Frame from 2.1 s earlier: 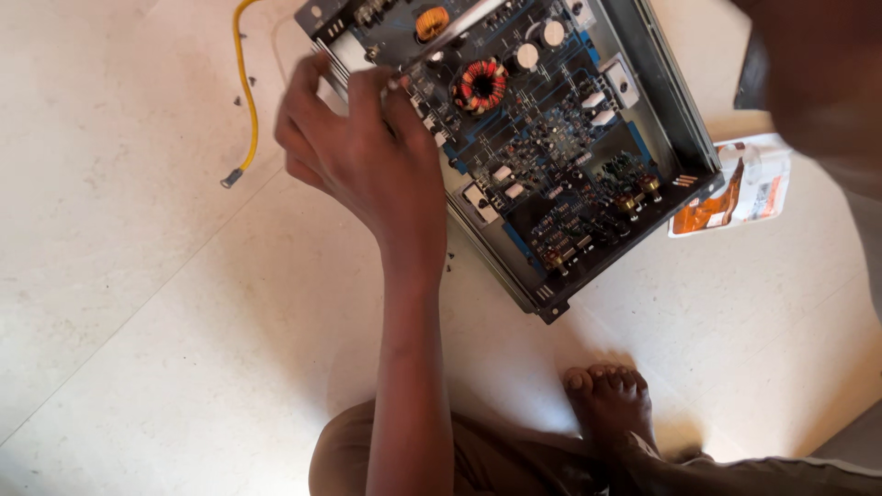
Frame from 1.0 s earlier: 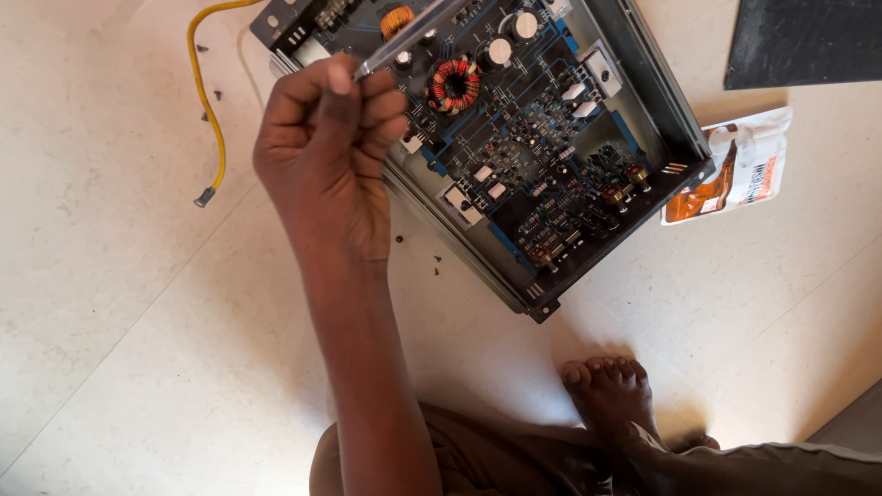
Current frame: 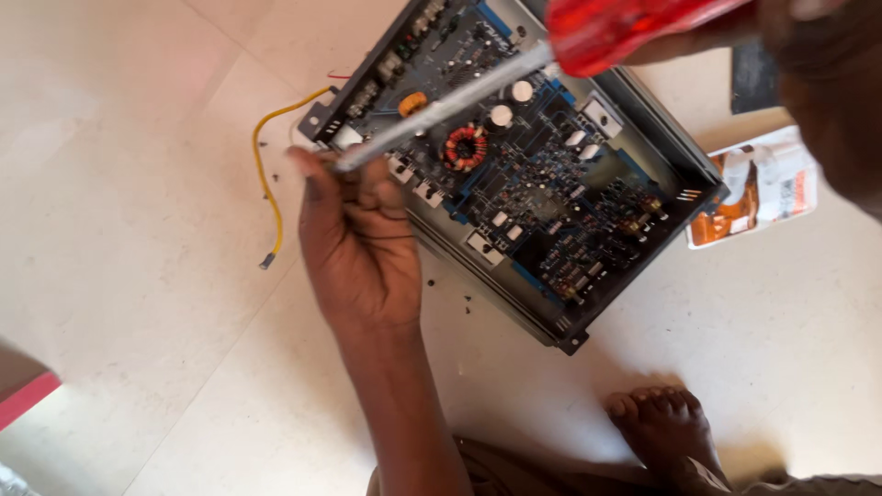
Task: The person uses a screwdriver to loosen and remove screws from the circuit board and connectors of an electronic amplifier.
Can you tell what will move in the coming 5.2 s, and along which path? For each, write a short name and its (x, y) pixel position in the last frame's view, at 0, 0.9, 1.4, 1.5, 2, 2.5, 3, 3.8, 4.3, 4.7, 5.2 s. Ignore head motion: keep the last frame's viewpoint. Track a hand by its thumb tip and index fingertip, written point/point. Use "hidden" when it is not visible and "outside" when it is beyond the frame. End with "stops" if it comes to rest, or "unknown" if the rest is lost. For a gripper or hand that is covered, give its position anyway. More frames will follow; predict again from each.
red-handled screwdriver: (554, 50) (571, 112) (610, 142) (612, 151) (692, 169) (677, 172) (816, 107) (833, 107) (829, 100) (793, 100) (754, 145)
small dark screw: (331, 167) (336, 161) (344, 163) (347, 165) (446, 167) (427, 155) (527, 174) (603, 169) hidden hidden hidden
left hand: (295, 169)/(325, 157) (307, 161)/(340, 148) (313, 170)/(343, 152) (318, 170)/(351, 155) (413, 164)/(440, 155) (401, 152)/(428, 145) (508, 183)/(509, 172) (595, 173)/(598, 148) (577, 169)/(571, 131) (568, 171)/(570, 137) (559, 190)/(568, 157)
right hand: (737, 53)/(706, 64) (725, 117)/(709, 112) (765, 166)/(805, 99) (754, 178)/(808, 105) (827, 181)/outside (815, 204)/(881, 185) (634, 365)/(630, 338) (612, 426)/(605, 410) (616, 427)/(609, 406) (619, 433)/(609, 406) (638, 405)/(632, 383)

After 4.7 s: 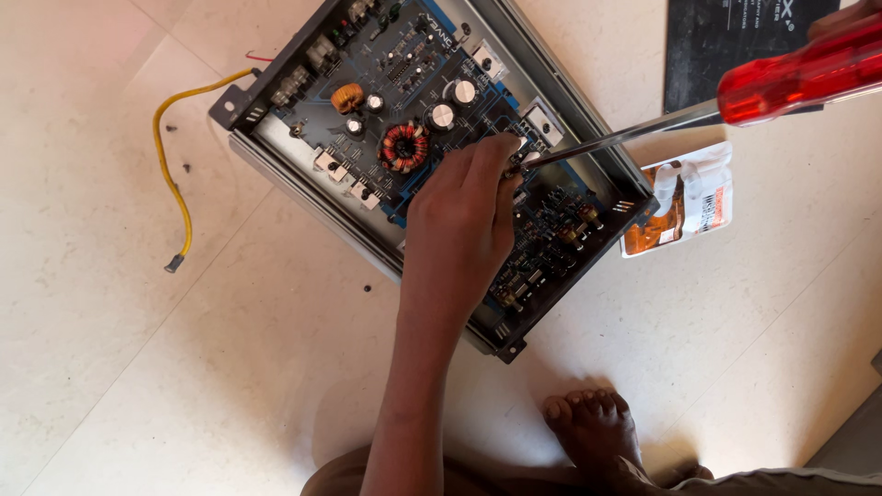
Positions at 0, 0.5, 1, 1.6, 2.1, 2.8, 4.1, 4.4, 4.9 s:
red-handled screwdriver: (722, 106) (689, 149) (677, 129) (599, 30) (589, 34) (580, 11) (432, 12) outside outside
left hand: (512, 174)/(513, 140) (503, 194)/(512, 160) (505, 189)/(516, 162) (490, 97)/(483, 68) (495, 100)/(479, 71) (490, 122)/(484, 72) (487, 129)/(470, 90) (453, 184)/(425, 147) (336, 218)/(274, 216)
right hand: (562, 425)/(553, 400) (579, 400)/(574, 379) (755, 195)/(772, 152) (705, 22)/(710, 5) (697, 14)/(695, 30) outside/(676, 1) (461, 64)/outside (426, 13)/outside (538, 42)/outside

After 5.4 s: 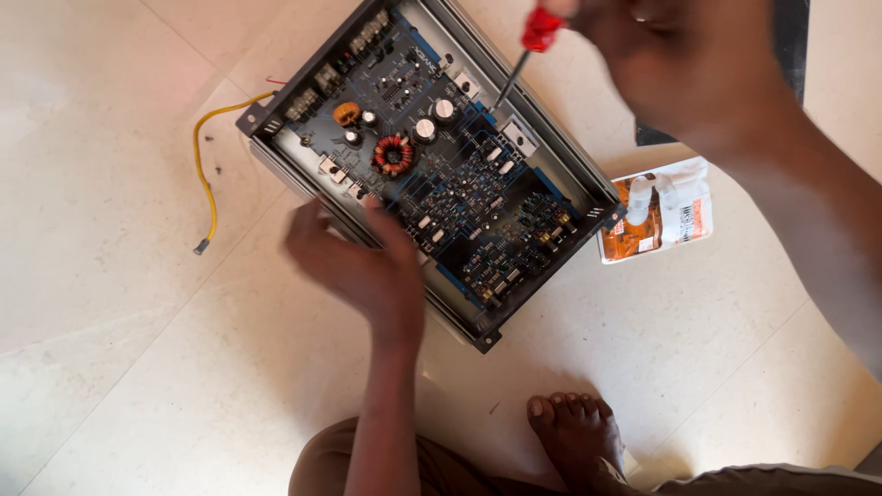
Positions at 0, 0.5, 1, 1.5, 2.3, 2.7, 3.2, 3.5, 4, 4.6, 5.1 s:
red-handled screwdriver: (555, 72) (604, 111) (629, 113) (611, 135) (628, 143) (699, 116) (674, 181) (610, 209) (645, 174) (634, 164) (657, 37)
left hand: (377, 202)/(327, 195) (457, 174)/(449, 153) (394, 171)/(414, 171) (413, 172)/(433, 166) (387, 176)/(413, 171) (465, 214)/(465, 203) (503, 278)/(499, 247) (502, 285)/(501, 250) (505, 250)/(486, 224) (510, 232)/(496, 203) (490, 155)/(497, 88)

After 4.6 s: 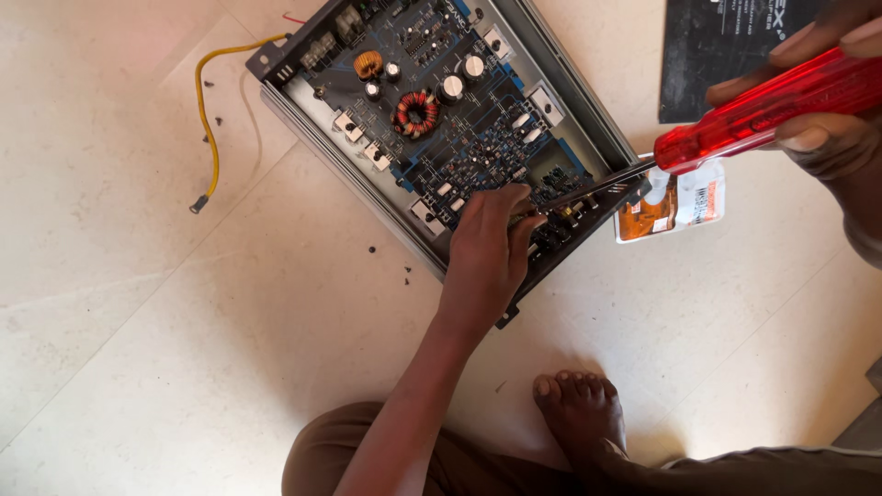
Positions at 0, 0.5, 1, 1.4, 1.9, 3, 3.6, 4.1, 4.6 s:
red-handled screwdriver: (664, 154) (709, 19) outside outside outside hidden outside outside (642, 153)
left hand: (536, 218)/(525, 187) (518, 137)/(537, 64) (512, 97)/(525, 35) (511, 96)/(519, 34) (510, 99)/(520, 37) (539, 35)/(521, 33) (504, 65)/(525, 31) (490, 65)/(505, 46) (346, 315)/(332, 309)
right hand: (671, 230)/(683, 193) outside outside outside outside unknown

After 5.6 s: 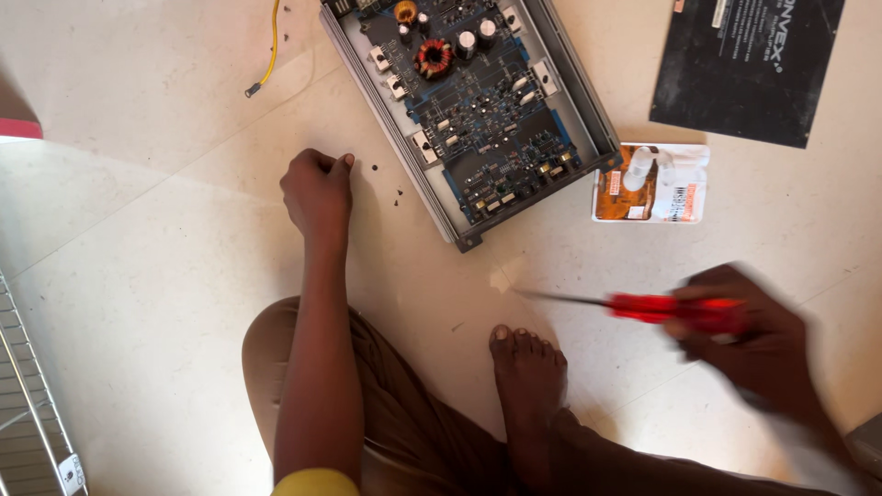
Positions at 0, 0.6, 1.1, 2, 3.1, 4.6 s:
red-handled screwdriver: (627, 306) (685, 72) (627, 29) (604, 24) (625, 21) (585, 32)
left hand: (348, 157)/(332, 174) (543, 135)/(524, 92) (538, 121)/(553, 64) (546, 112)/(558, 69) (539, 117)/(539, 81) (536, 117)/(532, 72)
right hand: (659, 320)/(669, 289) (673, 133)/(663, 159) outside/(738, 14) outside/(682, 16) outside/(614, 17) (564, 56)/(584, 39)

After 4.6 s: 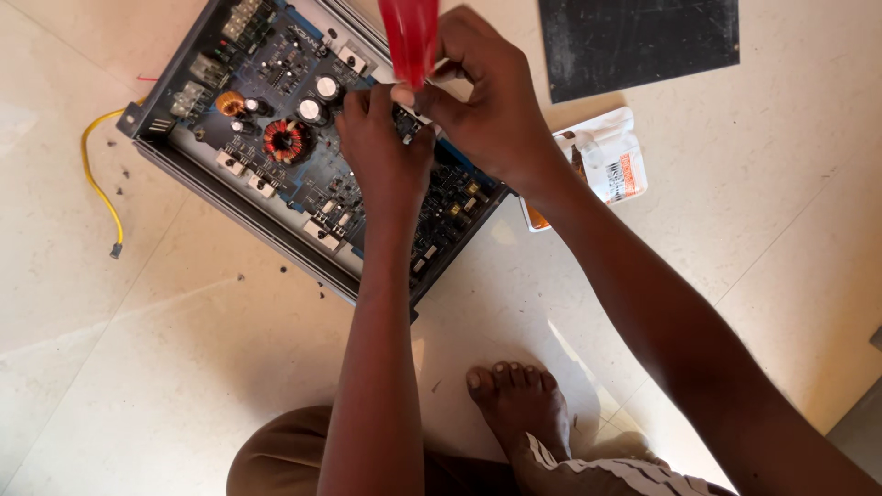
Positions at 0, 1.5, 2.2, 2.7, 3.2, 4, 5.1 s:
red-handled screwdriver: (411, 62) (423, 42) (422, 64) (437, 56) (419, 62) (419, 62) (326, 174)
rectangular metal clamp plate: (420, 109) (420, 109) (420, 109) (420, 109) (420, 109) (418, 95) (254, 302)
left hand: (428, 133)/(398, 92) (436, 124)/(401, 87) (434, 128)/(403, 87) (440, 128)/(405, 91) (442, 126)/(407, 89) (440, 109)/(398, 80) (275, 300)/(236, 280)
right hand: (401, 97)/(412, 70) (410, 79)/(418, 55) (408, 89)/(410, 62) (410, 85)/(423, 48) (408, 85)/(422, 73) (402, 80)/(408, 60) (313, 223)/(312, 206)

